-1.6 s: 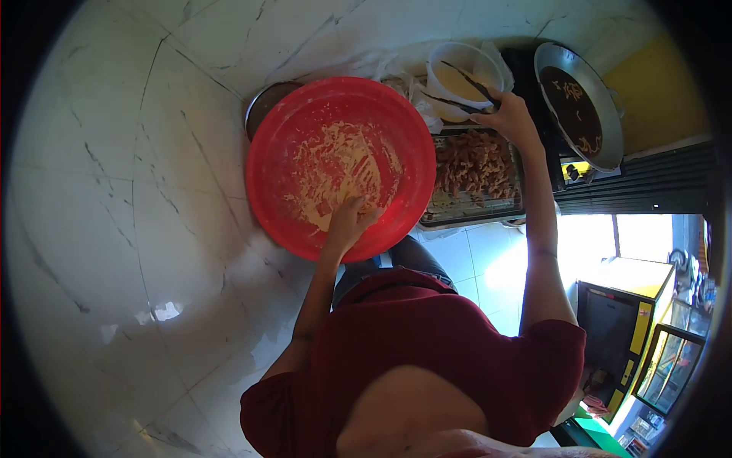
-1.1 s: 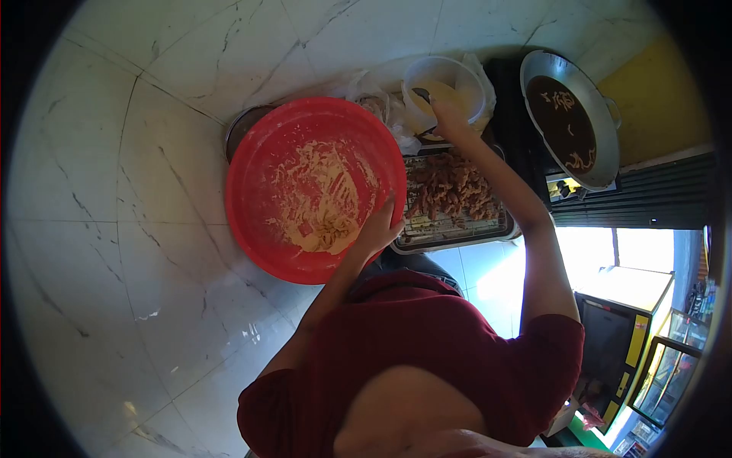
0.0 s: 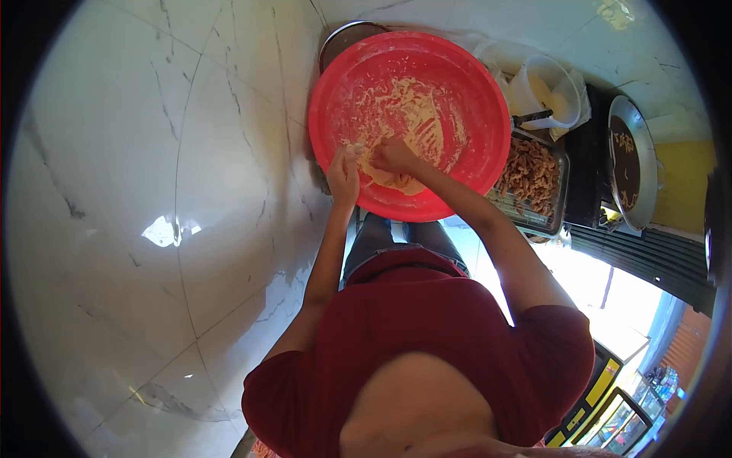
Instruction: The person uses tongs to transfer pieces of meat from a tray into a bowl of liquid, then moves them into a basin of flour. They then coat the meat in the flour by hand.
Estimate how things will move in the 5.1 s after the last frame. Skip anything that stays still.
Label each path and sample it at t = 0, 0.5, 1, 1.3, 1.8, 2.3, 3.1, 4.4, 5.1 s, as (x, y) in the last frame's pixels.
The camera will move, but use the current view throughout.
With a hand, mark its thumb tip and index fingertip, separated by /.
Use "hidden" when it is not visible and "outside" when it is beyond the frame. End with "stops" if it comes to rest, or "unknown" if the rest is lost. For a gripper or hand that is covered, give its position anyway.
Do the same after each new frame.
bunch of floured meat strips: (387, 164) (423, 159) (404, 179) (441, 154) (403, 179) (402, 183) (434, 164) (430, 166) (409, 163)
right hand: (376, 163)/(378, 156) (431, 162)/(422, 154) (409, 189)/(404, 180) (437, 155)/(436, 148) (401, 187)/(394, 182) (399, 188)/(401, 184) (444, 167)/(434, 164) (434, 168)/(429, 165) (407, 156)/(399, 156)

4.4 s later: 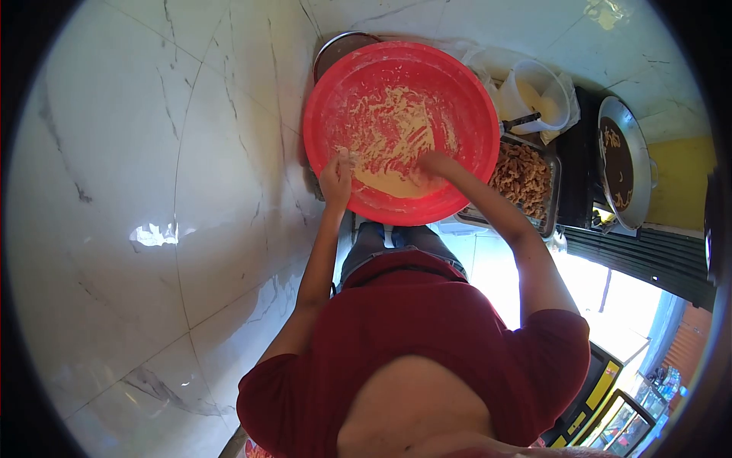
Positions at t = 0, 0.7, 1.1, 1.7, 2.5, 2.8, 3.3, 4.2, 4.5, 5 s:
bunch of floured meat strips: (422, 173) (402, 170) (394, 191) (386, 189) (411, 183) (406, 177) (379, 153) (403, 176) (410, 179) (397, 184)
left hand: (343, 152)/(352, 157) (344, 152)/(352, 158) (344, 152)/(351, 156) (344, 153)/(352, 157) (344, 151)/(351, 157) (342, 152)/(351, 156) (336, 154)/(345, 163) (345, 150)/(352, 157) (351, 151)/(353, 154) (391, 170)/(382, 168)
right hand: (425, 174)/(420, 171) (399, 162)/(391, 162) (394, 199)/(394, 196) (385, 201)/(380, 190) (420, 191)/(408, 191) (401, 178)/(409, 160) (380, 149)/(369, 141) (398, 180)/(407, 178) (412, 187)/(409, 189) (409, 198)/(409, 189)

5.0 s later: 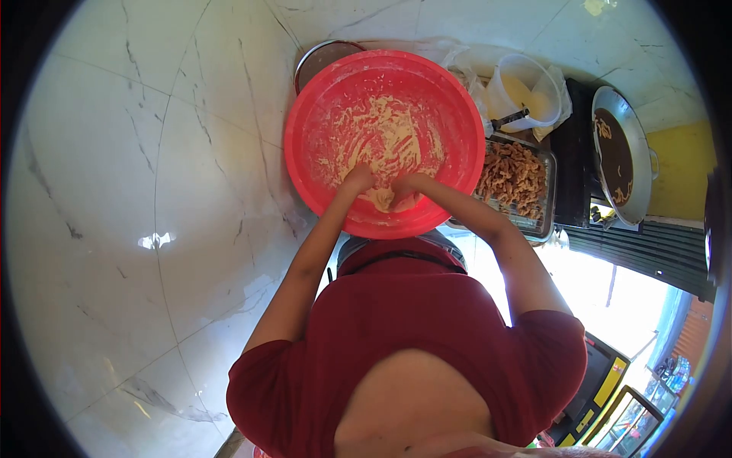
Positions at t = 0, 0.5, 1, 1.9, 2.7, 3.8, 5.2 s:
bunch of floured meat strips: (383, 195) (398, 192) (387, 161) (373, 164) (371, 167) (360, 169) (360, 169)
left hand: (378, 180)/(370, 178) (404, 203)/(392, 197) (381, 159)/(385, 157) (364, 152)/(360, 146) (368, 154)/(357, 144) (339, 181)/(346, 180) (339, 182)/(347, 183)
right hand: (397, 207)/(397, 198) (415, 201)/(413, 194) (392, 162)/(385, 160) (402, 158)/(397, 157) (388, 169)/(390, 167) (390, 171)/(390, 166) (385, 181)/(385, 185)

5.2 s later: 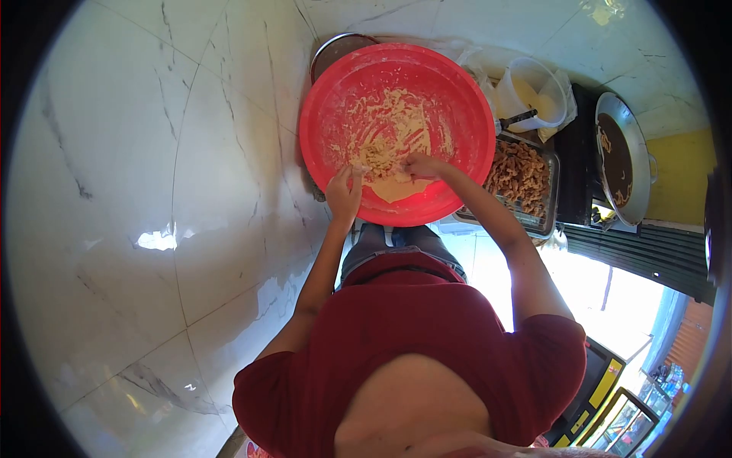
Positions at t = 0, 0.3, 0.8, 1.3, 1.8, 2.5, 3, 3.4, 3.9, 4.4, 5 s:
left hand: (357, 167)/(364, 169) (358, 167)/(364, 170) (357, 166)/(363, 169) (357, 167)/(363, 170) (357, 167)/(363, 170) (358, 169)/(364, 169) (357, 170)/(363, 169) (357, 168)/(361, 170) (369, 163)/(365, 157) (376, 150)/(374, 147) (356, 137)/(350, 133)
right hand: (397, 172)/(396, 175) (394, 161)/(394, 166) (404, 161)/(402, 157) (402, 200)/(400, 197) (406, 177)/(398, 172) (405, 163)/(400, 156) (396, 155)/(402, 157) (391, 142)/(387, 132) (393, 144)/(389, 145) (416, 141)/(411, 141) (403, 135)/(399, 129)

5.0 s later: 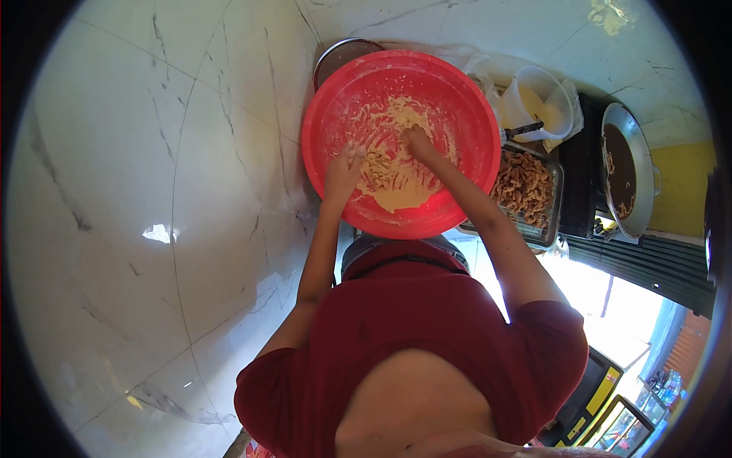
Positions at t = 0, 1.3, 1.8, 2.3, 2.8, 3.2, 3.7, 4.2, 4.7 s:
left hand: (360, 148)/(353, 143) (359, 169)/(357, 167) (357, 170)/(360, 169) (357, 170)/(359, 169) (388, 173)/(390, 174) (397, 164)/(402, 168) (406, 172)/(409, 171) (385, 174)/(382, 164) (361, 178)/(356, 176)
right hand: (407, 143)/(403, 137) (400, 182)/(402, 183) (412, 171)/(415, 170) (411, 202)/(410, 199) (407, 180)/(399, 173) (413, 170)/(406, 157) (417, 164)/(410, 157) (407, 170)/(399, 166) (402, 190)/(400, 184)

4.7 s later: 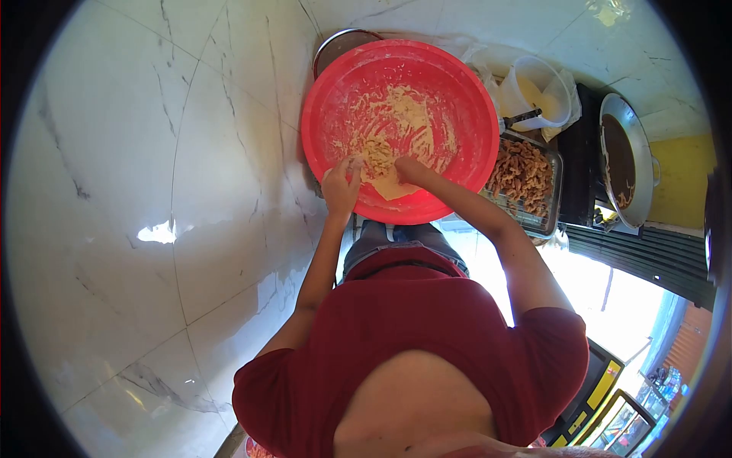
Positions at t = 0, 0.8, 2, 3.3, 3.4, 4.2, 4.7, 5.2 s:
left hand: (360, 162)/(355, 161) (383, 163)/(382, 161) (359, 161)/(356, 147) (354, 162)/(357, 156) stops
right hand: (401, 178)/(399, 172) (404, 182)/(398, 181) (405, 105)/(406, 102) (395, 198)/(397, 195) (399, 201)/(400, 198) (398, 193)/(399, 186) (426, 141)/(431, 140) (430, 119)/(423, 115)

